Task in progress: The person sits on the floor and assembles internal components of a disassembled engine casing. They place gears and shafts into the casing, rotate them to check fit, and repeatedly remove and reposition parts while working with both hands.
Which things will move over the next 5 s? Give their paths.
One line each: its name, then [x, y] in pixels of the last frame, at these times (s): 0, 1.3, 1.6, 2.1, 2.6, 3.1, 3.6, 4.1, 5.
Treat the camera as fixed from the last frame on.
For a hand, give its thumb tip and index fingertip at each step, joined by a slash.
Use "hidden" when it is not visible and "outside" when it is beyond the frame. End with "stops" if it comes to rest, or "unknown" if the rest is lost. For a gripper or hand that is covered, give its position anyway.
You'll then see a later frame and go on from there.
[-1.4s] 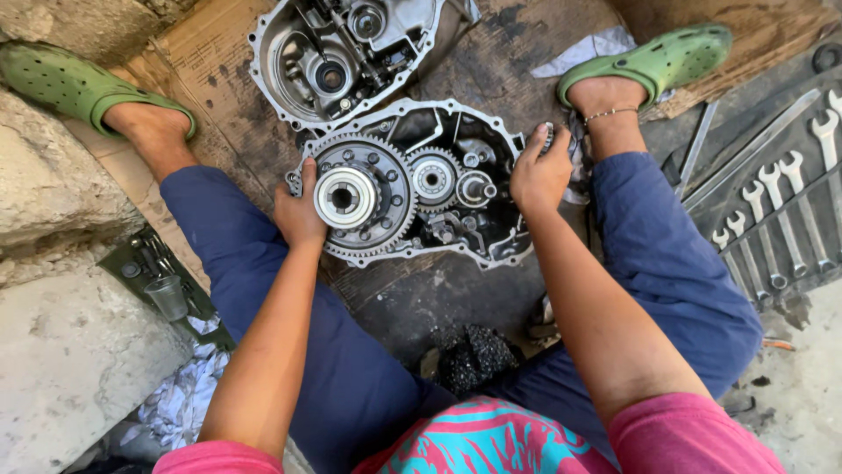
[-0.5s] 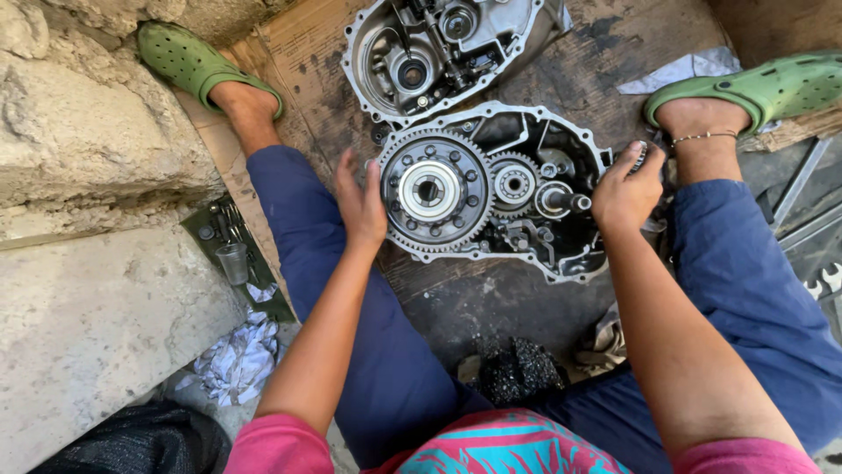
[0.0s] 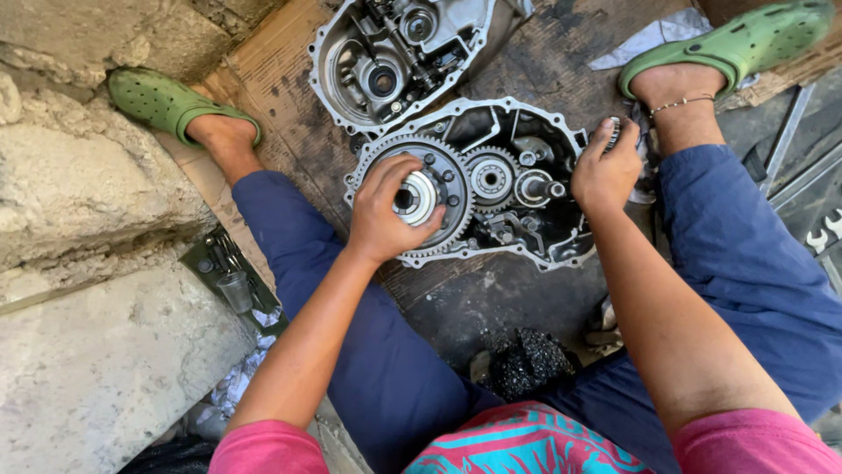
small steel gear: [613, 133] [605, 134] [605, 133] [604, 132] [605, 129] [596, 112] [597, 110] [608, 116] hidden
left hand: [440, 205]/[417, 163] [434, 215]/[387, 153] [434, 213]/[383, 155] [425, 214]/[375, 156] [344, 152]/[362, 145] [333, 189]/[355, 177] [331, 181]/[351, 169] [305, 222]/[345, 200] [351, 250]/[375, 222]
right hand: [608, 120]/[619, 118] [603, 122]/[612, 122] [603, 122]/[612, 122] [602, 121]/[613, 122] [604, 117]/[617, 117] [592, 103]/[607, 95] [591, 88]/[606, 83] [608, 89]/[627, 82] [360, 247]/[350, 224]

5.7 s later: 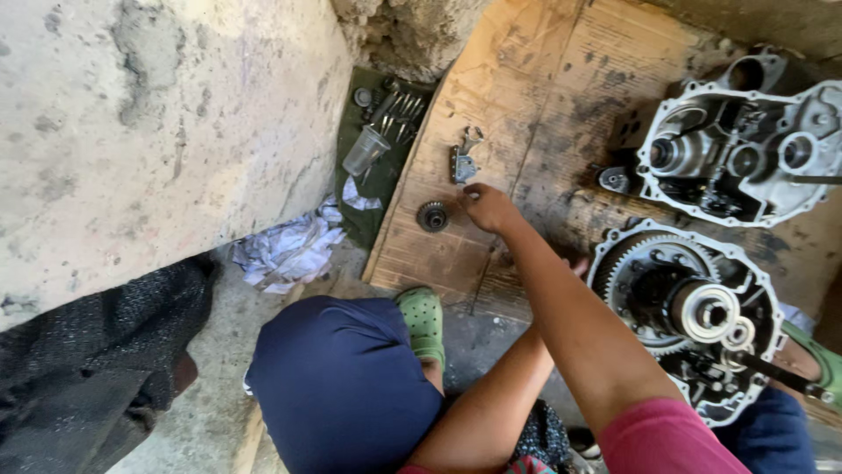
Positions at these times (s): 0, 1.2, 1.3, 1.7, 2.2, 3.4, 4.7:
engine casing half with large gear and shafts: [687, 316] [712, 333] [713, 334] [719, 314] [715, 316] [697, 321] [764, 360]
small steel gear: [433, 216] [433, 216] [433, 216] [433, 216] [433, 216] [433, 216] outside
left hand: [570, 250]/[586, 244] [647, 240]/[654, 233] [673, 235]/[668, 227] [674, 226]/[663, 218] [669, 233]/[659, 225] [556, 244]/[537, 226] outside
right hand: [457, 196]/[459, 188] outside/[834, 433] outside/[837, 437] outside outside outside/[797, 383] outside/[809, 392]

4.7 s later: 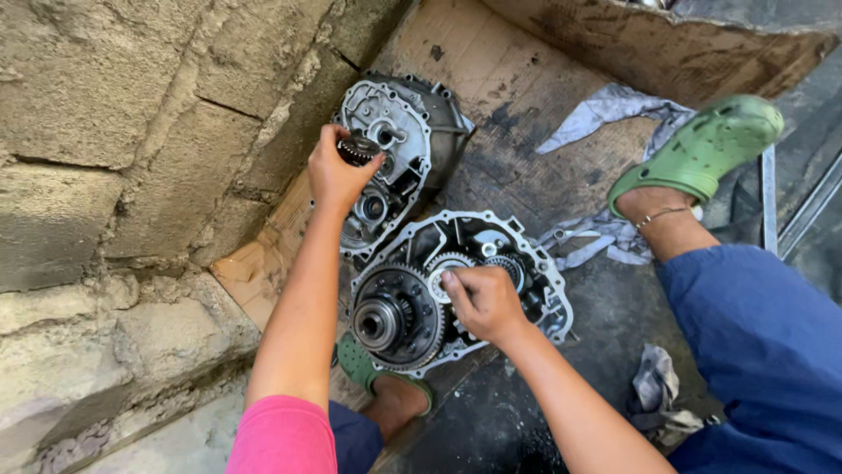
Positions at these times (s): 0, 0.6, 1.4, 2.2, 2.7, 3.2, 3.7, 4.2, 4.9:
small steel gear: [358, 150] [385, 129] [400, 136] [399, 138] [400, 138] [398, 136] [390, 131] [399, 138] [372, 264]
left hand: [380, 156]/[343, 133] [403, 136]/[371, 110] [415, 148]/[388, 113] [411, 151]/[376, 105] [412, 164]/[370, 126] [416, 151]/[392, 117] [404, 147]/[384, 112] [413, 152]/[392, 119] [387, 286]/[362, 239]
right hand: [447, 275]/[461, 294] [459, 284]/[480, 305] [460, 287]/[478, 307] [454, 285]/[472, 306] [453, 286]/[470, 308] [452, 286]/[472, 306] [449, 286]/[469, 306] [449, 289]/[470, 307] [487, 251]/[483, 283]

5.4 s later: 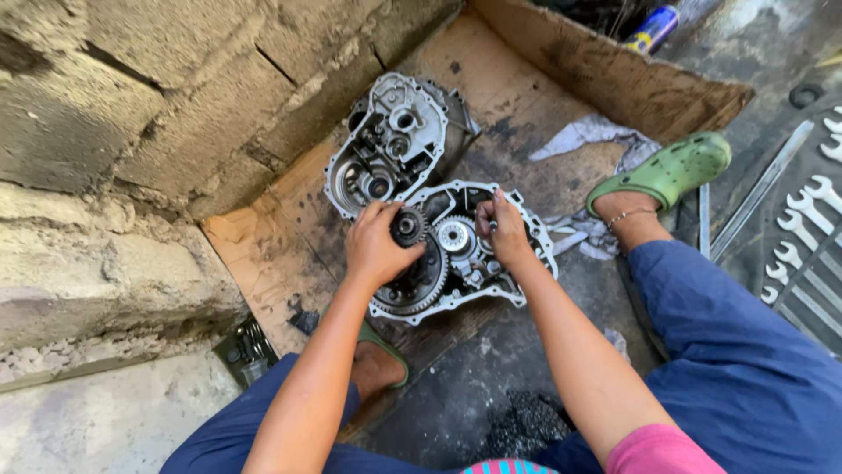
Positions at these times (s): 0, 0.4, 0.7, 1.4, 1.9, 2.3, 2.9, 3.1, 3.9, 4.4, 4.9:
engine casing half with large gear and shafts: [455, 250] [455, 250] [456, 252] [479, 244] [462, 238] stops
small steel gear: [407, 226] [399, 227] [393, 230] [432, 180] [411, 174] [421, 176] [417, 159] [417, 164] [410, 178] stops
left hand: [419, 246]/[395, 206] [419, 237]/[389, 214] [414, 236]/[385, 220] [452, 193]/[430, 172] [428, 180]/[408, 168] [437, 186]/[413, 171] [436, 164]/[403, 147] [433, 167]/[401, 151] [429, 186]/[401, 167] stops
right hand: [501, 189]/[489, 229] [508, 198]/[495, 237] [520, 231]/[499, 264] [519, 256]/[506, 279] [479, 237]/[475, 261] [525, 207]/[497, 226] [813, 34]/[803, 51] [644, 84]/[646, 94] [391, 106]/[405, 123] [445, 170]/[468, 201] [453, 186]/[480, 214]

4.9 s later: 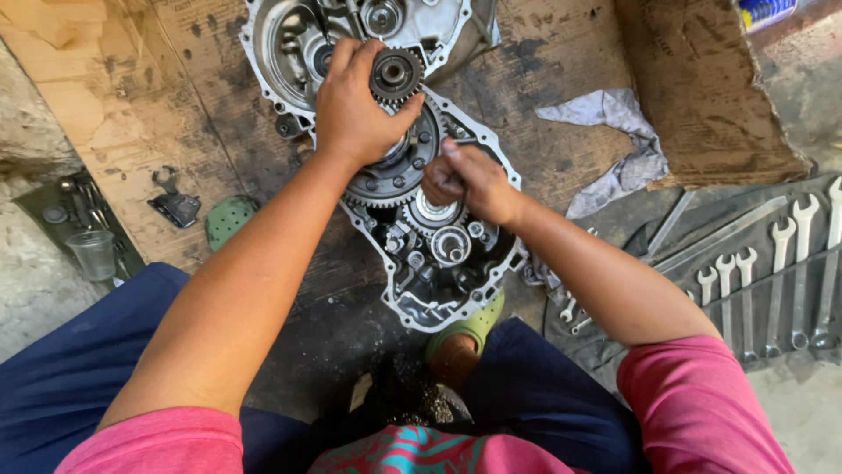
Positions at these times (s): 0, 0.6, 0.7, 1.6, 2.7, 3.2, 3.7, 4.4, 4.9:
small steel gear: [395, 74] [395, 74] [394, 73] [387, 72] [393, 75] [395, 75] [395, 73] [407, 77] [498, 217]
short steel shaft: hidden [474, 221] [474, 222] [461, 221] hidden hidden hidden [526, 220] [519, 236]
left hand: [417, 95]/[379, 44] [417, 95]/[379, 45] [417, 94]/[378, 46] [411, 94]/[379, 48] [414, 97]/[383, 48] [418, 96]/[380, 47] [414, 94]/[379, 46] [433, 113]/[411, 50] [485, 234]/[493, 206]
right hand: [456, 136]/[472, 186] [491, 231]/[486, 224] [487, 230]/[484, 227] [468, 208]/[472, 232] [479, 246]/[473, 233] [485, 240]/[491, 228] [474, 239]/[484, 227] [518, 231]/[516, 205] [503, 234]/[508, 218]

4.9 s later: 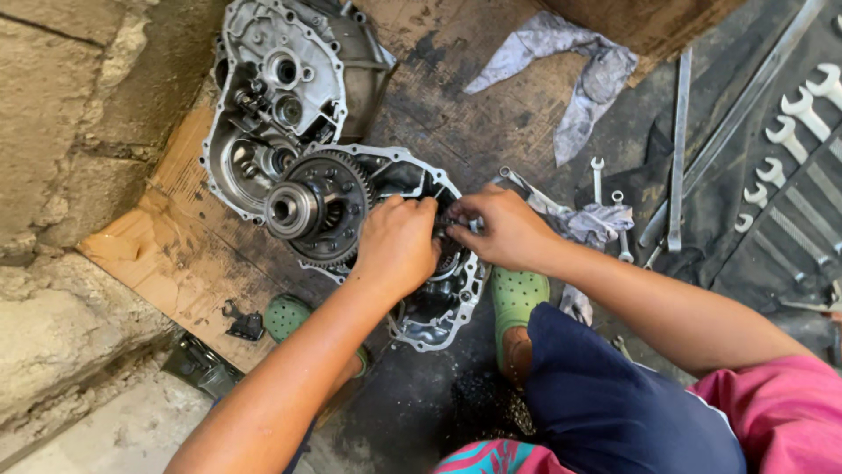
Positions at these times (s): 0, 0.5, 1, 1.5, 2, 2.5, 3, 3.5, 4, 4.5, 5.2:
small steel gear: [439, 221] [455, 211] [431, 238] [432, 239] [407, 231] [376, 221] [346, 213] [333, 226] [324, 230] hidden hidden
short steel shaft: [471, 225] hidden hidden hidden [492, 198] hidden hidden hidden hidden [558, 182] [506, 231]
left hand: [433, 242]/[429, 214] [416, 231]/[422, 216] [407, 237]/[403, 223] [419, 247]/[409, 220] [427, 246]/[432, 214] [403, 249]/[363, 187] [384, 246]/[345, 191] [371, 237]/[321, 199] [365, 248]/[319, 200] [439, 249]/[440, 207] [436, 243]/[434, 223]
right hand: [453, 233]/[454, 216] [456, 203]/[457, 194] [430, 224]/[434, 215] [437, 228]/[445, 216] [473, 204]/[482, 198] [454, 249]/[452, 235] [437, 246]/[447, 239] [439, 241]/[448, 234] [425, 233]/[446, 219] [567, 157]/[562, 174] [505, 230]/[529, 222]

